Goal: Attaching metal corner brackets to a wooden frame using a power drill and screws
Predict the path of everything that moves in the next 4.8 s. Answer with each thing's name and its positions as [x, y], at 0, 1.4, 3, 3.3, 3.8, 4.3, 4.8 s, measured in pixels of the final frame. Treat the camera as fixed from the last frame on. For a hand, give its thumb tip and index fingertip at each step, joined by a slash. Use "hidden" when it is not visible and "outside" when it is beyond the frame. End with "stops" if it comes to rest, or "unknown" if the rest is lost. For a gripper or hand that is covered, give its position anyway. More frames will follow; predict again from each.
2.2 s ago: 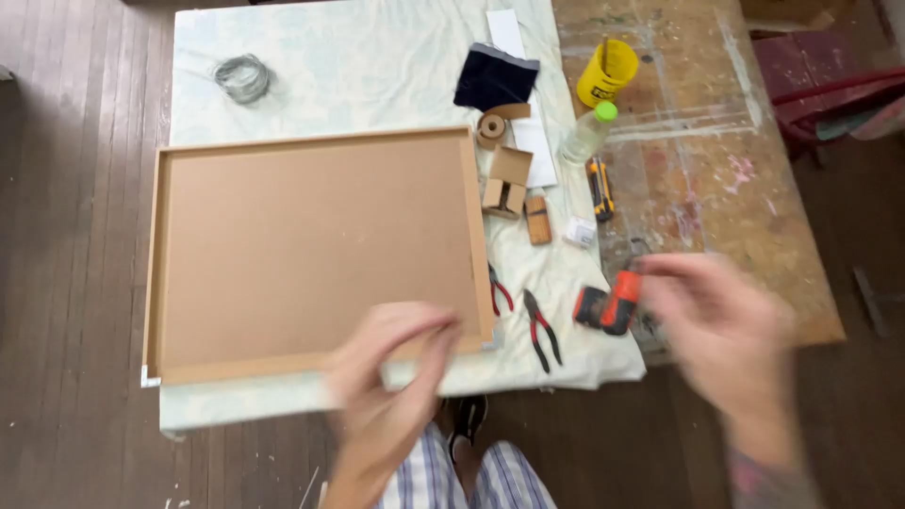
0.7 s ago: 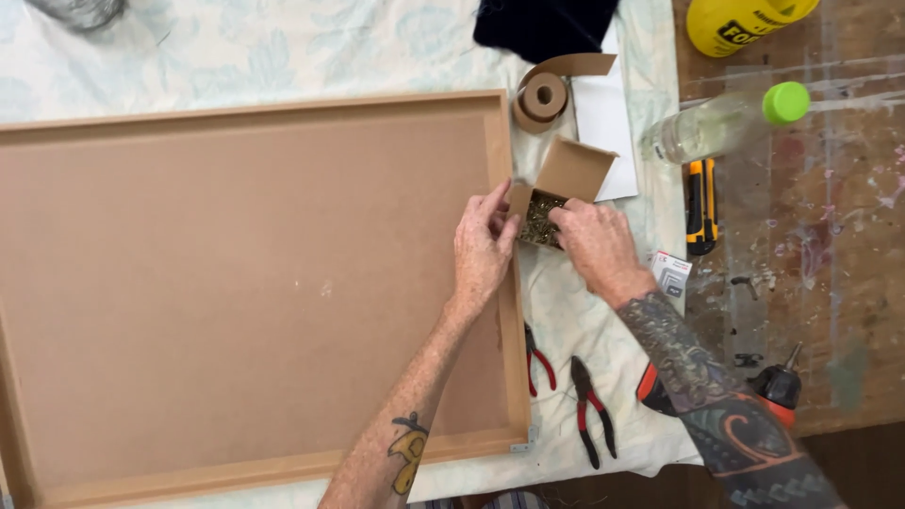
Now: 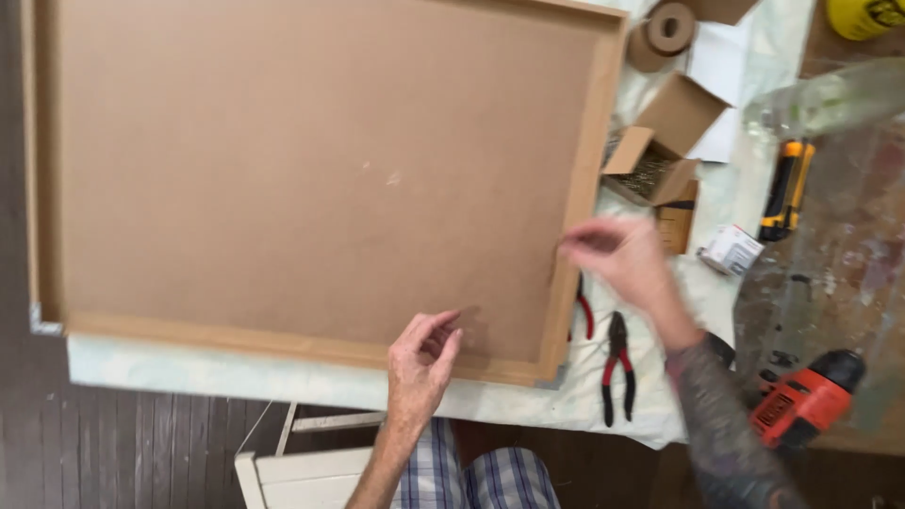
orange and black cordless drill: [795, 402] [795, 402] outside outside outside outside outside
single brass screw: hidden hidden [617, 473] [605, 489] outside [630, 508] [665, 421]
left hand: [459, 332]/[462, 316] [456, 299]/[453, 305] [602, 462]/[605, 451] [596, 492]/[593, 472] outside/[596, 493] [618, 508]/[627, 498] [643, 461]/[646, 410]
right hand: [562, 251]/[562, 240] [665, 441]/[669, 433] [672, 505]/[650, 482] outside outside outside outside/[691, 500]

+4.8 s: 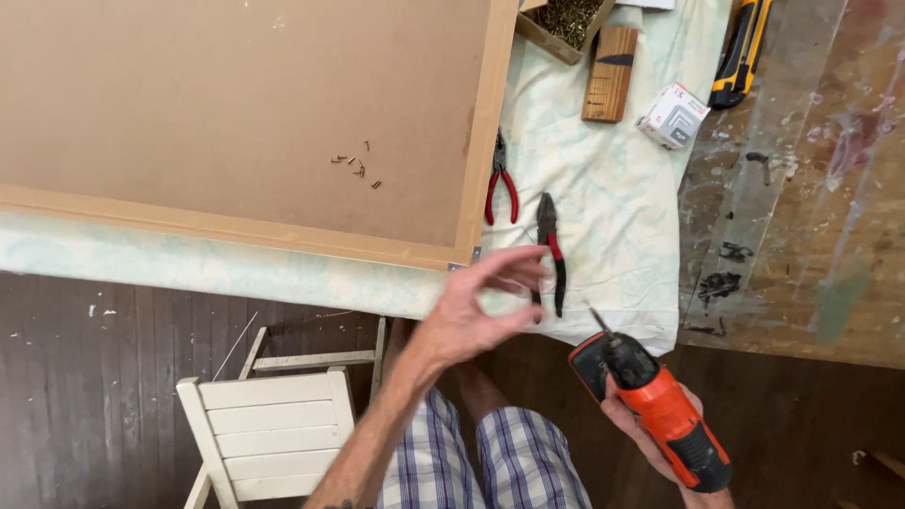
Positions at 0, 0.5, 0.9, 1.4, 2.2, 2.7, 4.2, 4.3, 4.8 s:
orange and black cordless drill: [658, 407] [681, 369] [689, 281] [679, 281] [683, 275] stops
bunch of small brass screws: [358, 165] [358, 165] [358, 165] [358, 165] [379, 163] [352, 162] [314, 171] [326, 171] hidden
single brass screw: [591, 308] [652, 237] [723, 154] hidden hidden hidden hidden hidden hidden
left hand: [533, 314]/[538, 257] [457, 273]/[461, 265] [455, 271]/[457, 265] [380, 196]/[349, 138] [360, 174]/[362, 177] [347, 173]/[354, 174] [304, 163]/[314, 166] [328, 180]/[330, 170] [347, 196]/[340, 186]
right hand: [607, 402]/[612, 386] [622, 346]/[635, 323] [643, 259]/[661, 242] [630, 264]/[643, 251] [382, 177]/[381, 160] [370, 176]/[357, 165] [333, 185]/[336, 180] [333, 182]/[341, 180] [401, 159]/[400, 167]

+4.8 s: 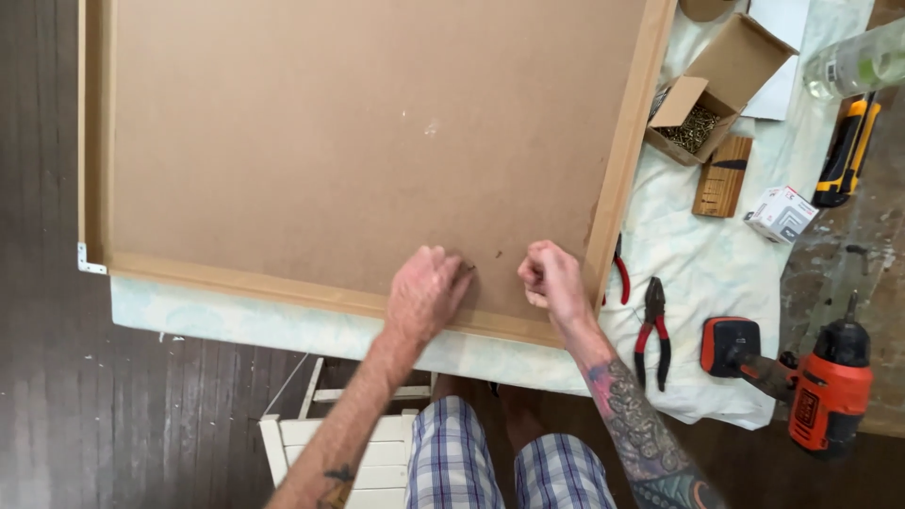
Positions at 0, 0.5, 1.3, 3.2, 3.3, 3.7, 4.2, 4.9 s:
L-shaped metal corner bracket: [592, 348] [592, 348] [592, 348] [592, 348] [592, 348] [592, 348] [582, 349] [610, 385]
left hand: [468, 277]/[461, 268] [461, 274]/[463, 281] [513, 252]/[512, 251] unknown
right hand: [527, 251]/[523, 256] [517, 278]/[520, 278] [542, 282]/[542, 282] [763, 155]/[770, 143] [766, 156]/[773, 148] [743, 153]/[740, 139] [577, 352]/[601, 327] [626, 376]/[627, 365]

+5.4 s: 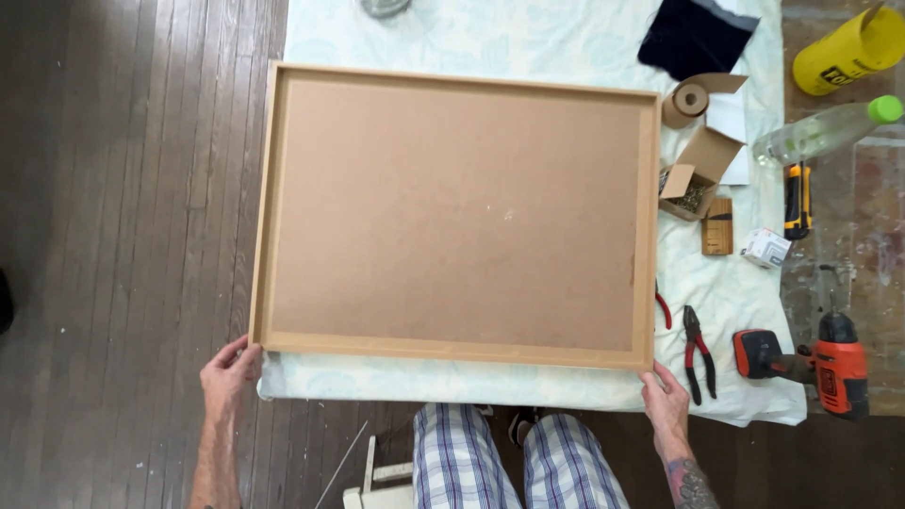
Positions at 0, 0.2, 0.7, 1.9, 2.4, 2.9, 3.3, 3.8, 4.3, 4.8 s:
wooden frame with brown backing: [460, 215] [458, 217] [467, 170] [462, 116] [448, 213] [463, 228] stops
L-shaped metal corner bracket: hidden hidden hidden hidden hidden hidden hidden hidden [619, 374] [583, 380]
L-shaped metal corner bracket: hidden hidden hidden hidden hidden [249, 366] [232, 347] [254, 341] [265, 337] [257, 341]
small red-handled pliers: [663, 307] [663, 307] [663, 307] [663, 307] [664, 306] [664, 305] [685, 300] [677, 301] stops
left hand: [256, 351]/[248, 339] [258, 348]/[248, 340] [79, 288]/[105, 299] outside [231, 348]/[227, 344] [245, 336]/[240, 337] [223, 353]/[234, 330] [241, 328]/[231, 323] [251, 327]/[243, 321] [481, 363]/[468, 337]
right hand: [643, 372]/[650, 361] [643, 373]/[651, 361] [847, 347]/[840, 362] outside [657, 392]/[669, 373] [666, 331]/[667, 322] [680, 298]/[688, 295] [699, 374]/[692, 360] [622, 374]/[624, 358] [597, 373]/[593, 349]

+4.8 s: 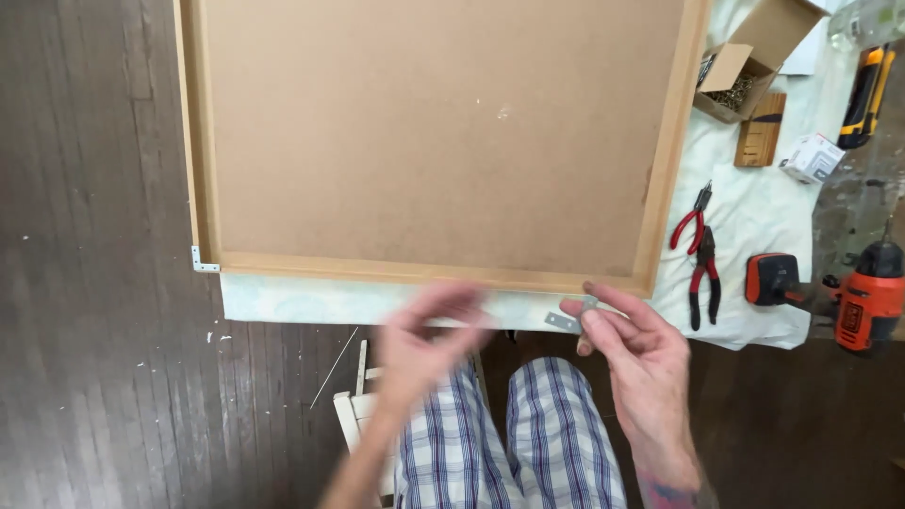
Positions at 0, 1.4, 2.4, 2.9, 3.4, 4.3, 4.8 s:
L-shaped metal corner bracket: [571, 318] [801, 416] [656, 312] [642, 284] [639, 289] stops
left hand: [452, 305]/[437, 274] [834, 481]/[826, 459] [654, 334]/[660, 320] [631, 298]/[640, 291] [626, 300]/[633, 293] [665, 232]/[667, 223] [611, 235]/[614, 229]
right hand: [590, 319]/[588, 289] [794, 422]/[819, 392] [661, 323]/[654, 314] [641, 295]/[647, 288] [642, 300]/[647, 290] [716, 94]/[717, 87] [707, 103]/[724, 89]

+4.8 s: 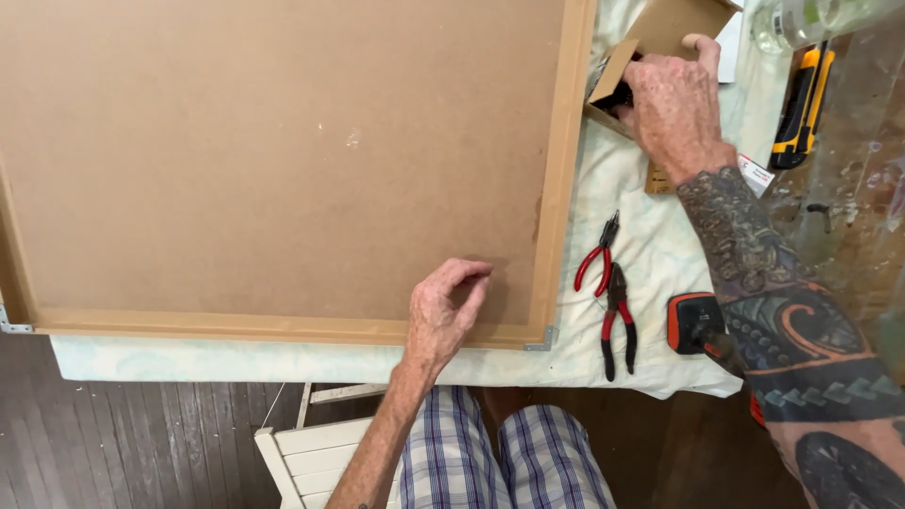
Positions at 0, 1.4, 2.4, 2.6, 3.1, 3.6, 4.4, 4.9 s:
orange and black cordless drill: [696, 325] [696, 325] [696, 325] [696, 325] [759, 383] [747, 370] stops
left hand: [486, 280]/[491, 271] [460, 259]/[455, 237] [467, 258]/[475, 244] [453, 281]/[450, 260] [543, 361]/[541, 345] [537, 353]/[539, 345] [540, 347]/[546, 342] [540, 348]/[547, 352]
right hand: [616, 113]/[633, 96] [480, 235]/[471, 228] [687, 396]/[733, 381] [706, 368]/[757, 340] [729, 332]/[749, 311] [668, 402]/[677, 402] [551, 344]/[559, 328] [551, 344]/[560, 329]

